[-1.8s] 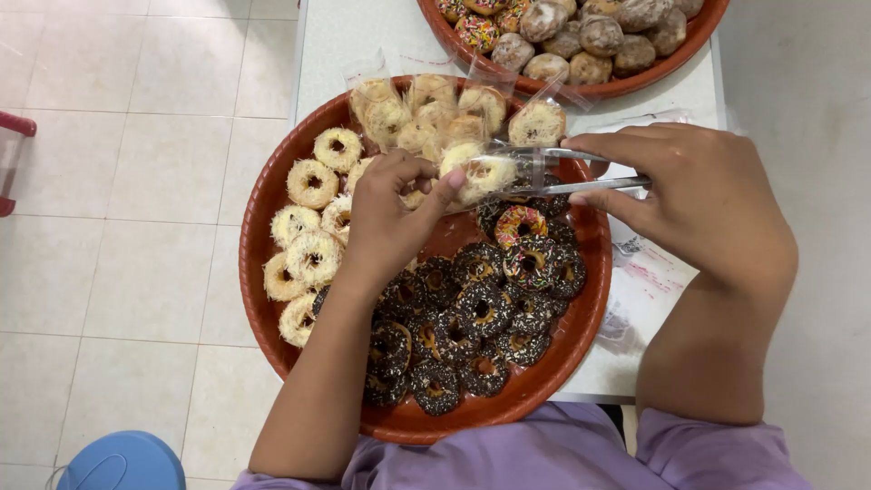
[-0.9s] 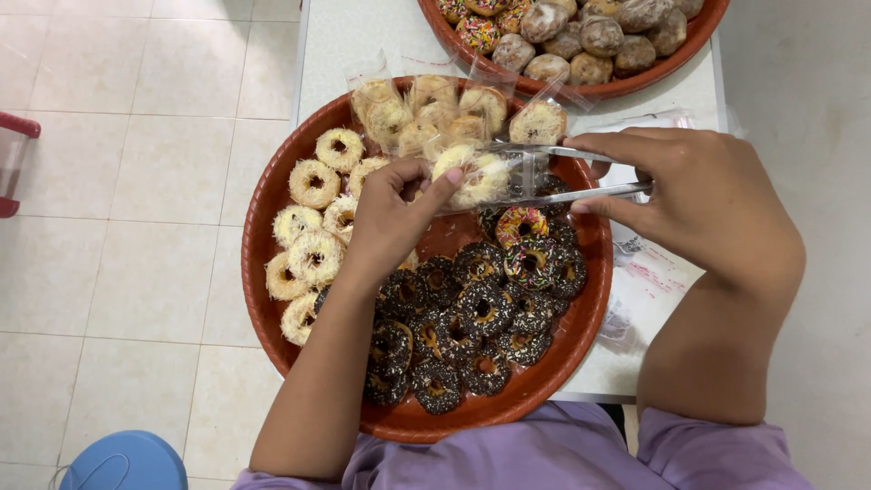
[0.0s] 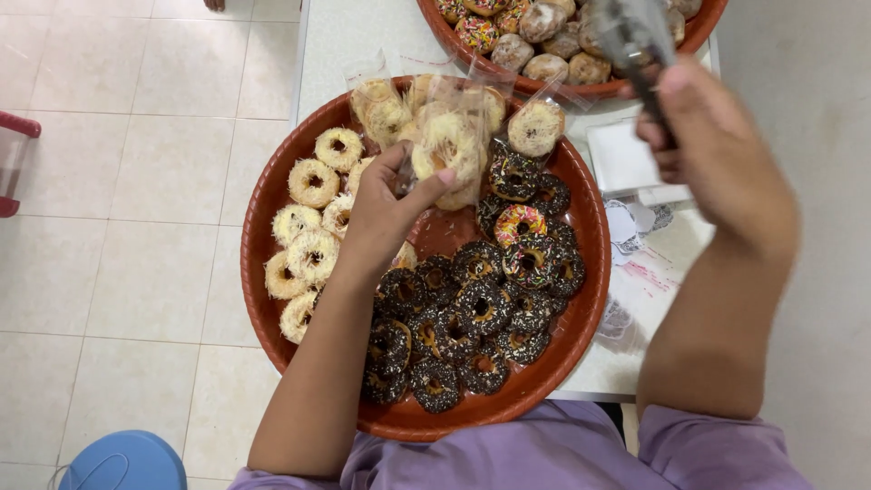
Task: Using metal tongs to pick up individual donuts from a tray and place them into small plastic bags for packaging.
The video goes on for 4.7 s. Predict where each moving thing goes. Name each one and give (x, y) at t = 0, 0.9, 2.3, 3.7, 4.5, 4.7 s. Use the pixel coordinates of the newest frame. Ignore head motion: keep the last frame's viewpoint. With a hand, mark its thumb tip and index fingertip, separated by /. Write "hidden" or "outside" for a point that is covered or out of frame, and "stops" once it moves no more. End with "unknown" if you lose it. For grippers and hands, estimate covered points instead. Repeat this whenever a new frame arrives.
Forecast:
metal tongs: (640, 57) (534, 91) (533, 92) (522, 101) (628, 55) (656, 50)
cheese donut in clear bag: (448, 150) (483, 182) (483, 175) (422, 178) (407, 203) (408, 203)
left hand: (451, 174)/(444, 159) (482, 198)/(464, 189) (464, 165)/(465, 148) (417, 155)/(399, 161) (381, 176)/(381, 182) (380, 175)/(380, 179)
right hand: (672, 69)/(632, 92) (505, 142)/(508, 140) (501, 146)/(510, 154) (501, 148)/(501, 143) (589, 101)/(591, 110) (613, 91)/(615, 104)

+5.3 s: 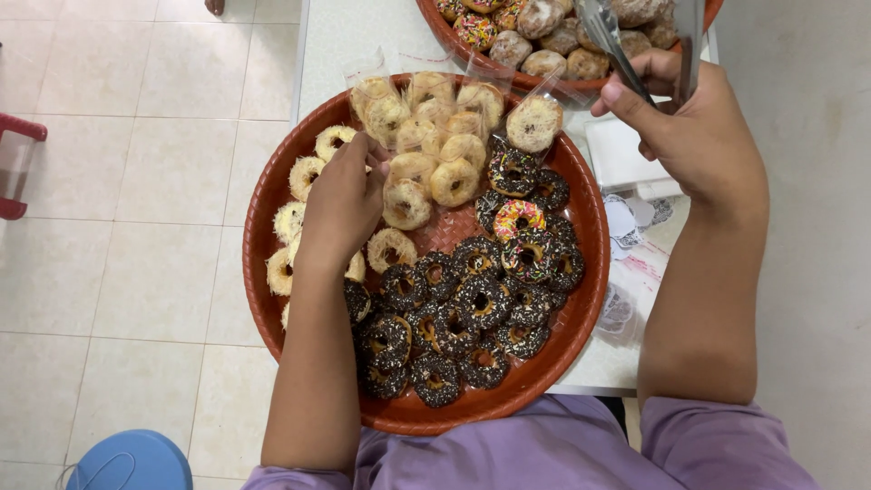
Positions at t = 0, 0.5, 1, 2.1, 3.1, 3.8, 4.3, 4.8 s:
metal tongs: (646, 48) (646, 63) (692, 70) (718, 71) (728, 75) (729, 70) (702, 88) (681, 90)
small clear plastic bag: hidden hidden hidden hidden hidden (653, 288) (658, 231) (632, 202)
left hand: (381, 171)/(384, 169) (484, 169)/(479, 192) (626, 317)/(629, 321) (646, 307)/(639, 312) (675, 285)/(638, 285) (669, 255)/(649, 266) (630, 201)/(632, 211) (586, 184)/(593, 194)
right hand: (604, 84)/(605, 99) (624, 91)/(624, 132) (658, 102)/(664, 125) (674, 97)/(681, 125) (682, 97)/(689, 128) (685, 95)/(694, 127) (663, 141)/(679, 149) (656, 150)/(660, 149)

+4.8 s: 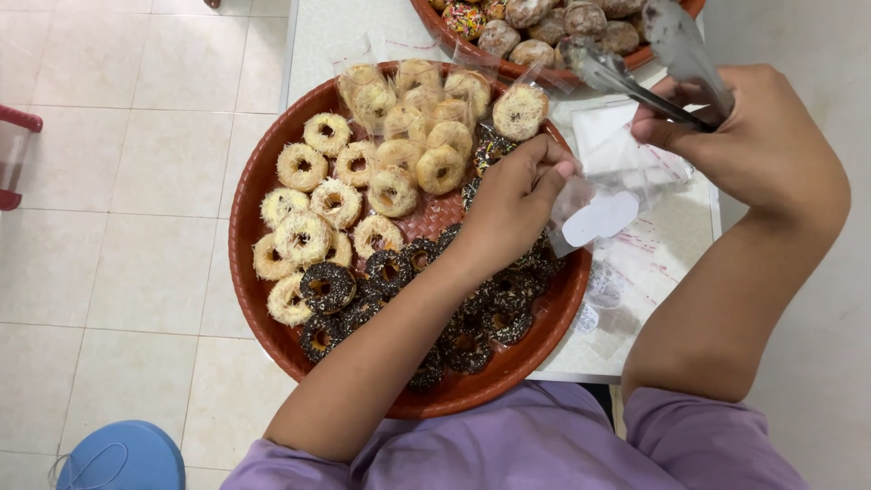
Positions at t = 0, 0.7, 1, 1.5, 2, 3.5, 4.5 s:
metal tongs: (660, 71) (818, 46) (756, 36) (637, 48) (603, 46) (585, 47) (630, 53)
small clear plastic bag: (612, 184) (714, 110) (673, 132) (529, 168) (504, 134) (511, 135) (492, 127)
left hand: (566, 165)/(574, 176) (645, 311)/(654, 299) (638, 258)/(624, 193) (527, 173)/(525, 156) (483, 152)/(474, 130) (482, 154)/(459, 110) (463, 140)/(441, 104)
right hand: (637, 132)/(640, 131) (765, 50)/(781, 57) (689, 74)/(700, 84) (573, 107)/(578, 107) (540, 98)/(563, 77) (533, 133)/(549, 101) (683, 28)/(612, 88)

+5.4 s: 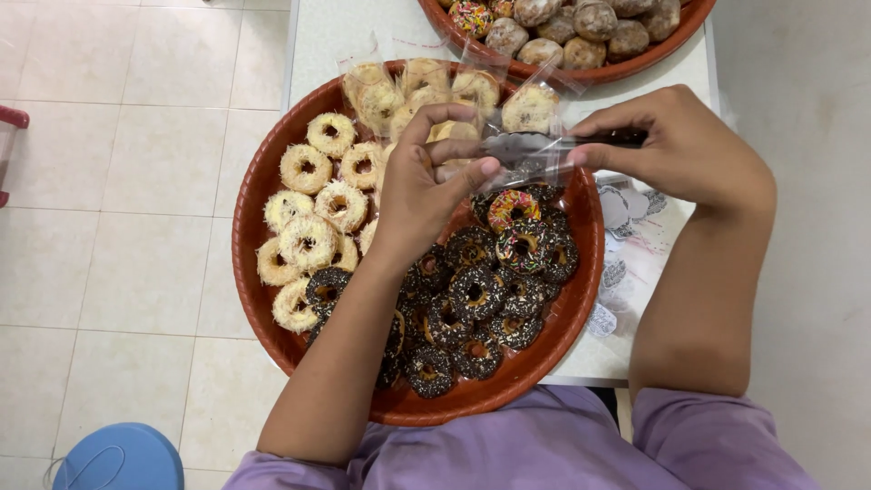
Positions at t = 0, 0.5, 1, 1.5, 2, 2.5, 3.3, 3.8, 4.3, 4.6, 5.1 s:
metal tongs: (565, 140) (553, 137) (558, 144) (578, 130) (577, 139) (566, 147) (404, 192) (342, 207) (331, 215) (367, 184) (601, 167)
grated cheese donut: (308, 242) (308, 242) (308, 242) (308, 242) (308, 242) (308, 242) (308, 242) (308, 242) (306, 248) (321, 213) (519, 161)
small clear plastic bag: (520, 152) (503, 149) (513, 142) (533, 132) (533, 146) (519, 154) (82, 92) (136, 80) (153, 73) (215, 78) (430, 115)
left hand: (500, 170)/(473, 122) (445, 130)/(433, 125) (468, 162)/(476, 96) (489, 167)/(472, 89) (495, 156)/(491, 99) (494, 161)/(495, 143) (56, 127)/(58, 124) (105, 124)/(106, 119) (123, 124)/(123, 120) (171, 112)/(165, 103) (383, 125)/(383, 109)
right hand: (570, 162)/(569, 151) (559, 163)/(563, 136) (569, 179)/(565, 111) (579, 176)/(581, 102) (577, 168)/(579, 131) (566, 170)/(561, 139) (416, 224)/(408, 161) (367, 230)/(354, 182) (357, 231)/(339, 194) (384, 208)/(364, 155) (612, 199)/(613, 157)

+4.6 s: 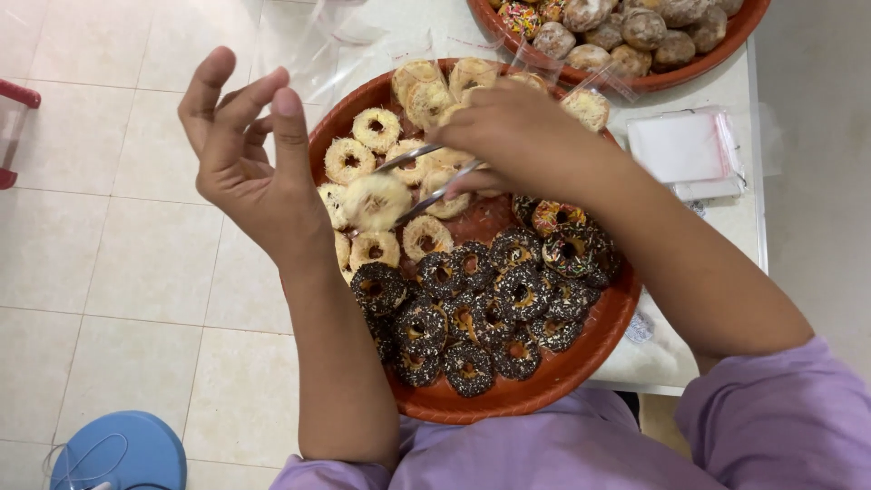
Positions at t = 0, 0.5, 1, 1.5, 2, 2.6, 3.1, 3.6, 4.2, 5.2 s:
metal tongs: (433, 174) (672, 167) (708, 180) (694, 181) (693, 178) (678, 177) (669, 173) (656, 166) (636, 157) (629, 153)
grated cheese donut: (377, 201) (583, 158) (608, 169) (598, 172) (596, 170) (584, 170) (574, 167) (562, 159) (553, 153) (539, 151)
small clear plastic bag: (333, 57) (525, 106) (539, 126) (546, 143) (545, 145) (544, 146) (558, 150) (567, 156) (570, 152) (562, 151)
left hand: (289, 89)/(283, 80) (478, 113)/(478, 98) (501, 130)/(505, 116) (517, 144)/(521, 130) (525, 151)/(533, 135) (534, 158)/(542, 141) (539, 162)/(546, 140) (541, 165)/(546, 126) (551, 176)/(539, 105) (528, 141)/(510, 150)
right hand: (449, 198)/(430, 145) (684, 198)/(683, 157) (717, 212)/(714, 165) (709, 210)/(701, 165) (705, 208)/(700, 165) (689, 205)/(689, 164) (678, 202)/(685, 158) (662, 194)/(668, 142) (644, 188)/(657, 139) (627, 188)/(649, 135)

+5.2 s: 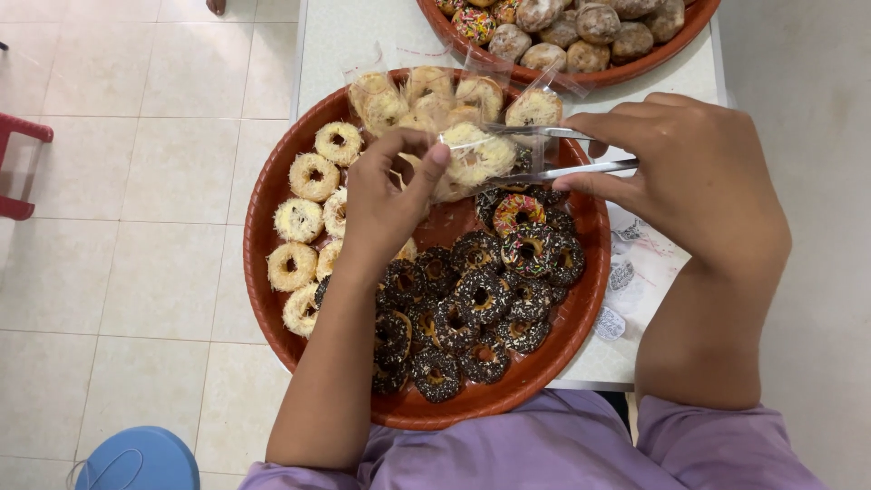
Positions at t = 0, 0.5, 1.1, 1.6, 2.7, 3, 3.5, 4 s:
metal tongs: (558, 152) (554, 155) (564, 157) (639, 125) (531, 74) (536, 70) (523, 78) (467, 108)
grated cheese donut: (475, 155) (470, 159) (459, 164) (452, 147) (477, 164) (479, 166) (473, 170) (445, 188)
small clear plastic bag: (486, 155) (485, 157) (478, 162) (460, 139) (476, 157) (478, 159) (473, 163) (445, 183)
left hand: (445, 148)/(440, 157) (455, 151)/(440, 189) (449, 151)/(415, 189) (439, 150)/(442, 143) (474, 172)/(476, 159) (452, 153)/(450, 109) (438, 149)/(429, 151) (422, 175)/(415, 176)
right hand: (558, 188)/(578, 132) (551, 184)/(570, 134) (570, 195)/(575, 126) (654, 157)/(668, 119) (499, 126)/(511, 133) (505, 120)/(516, 131) (498, 130)/(508, 134) (474, 156)/(472, 154)

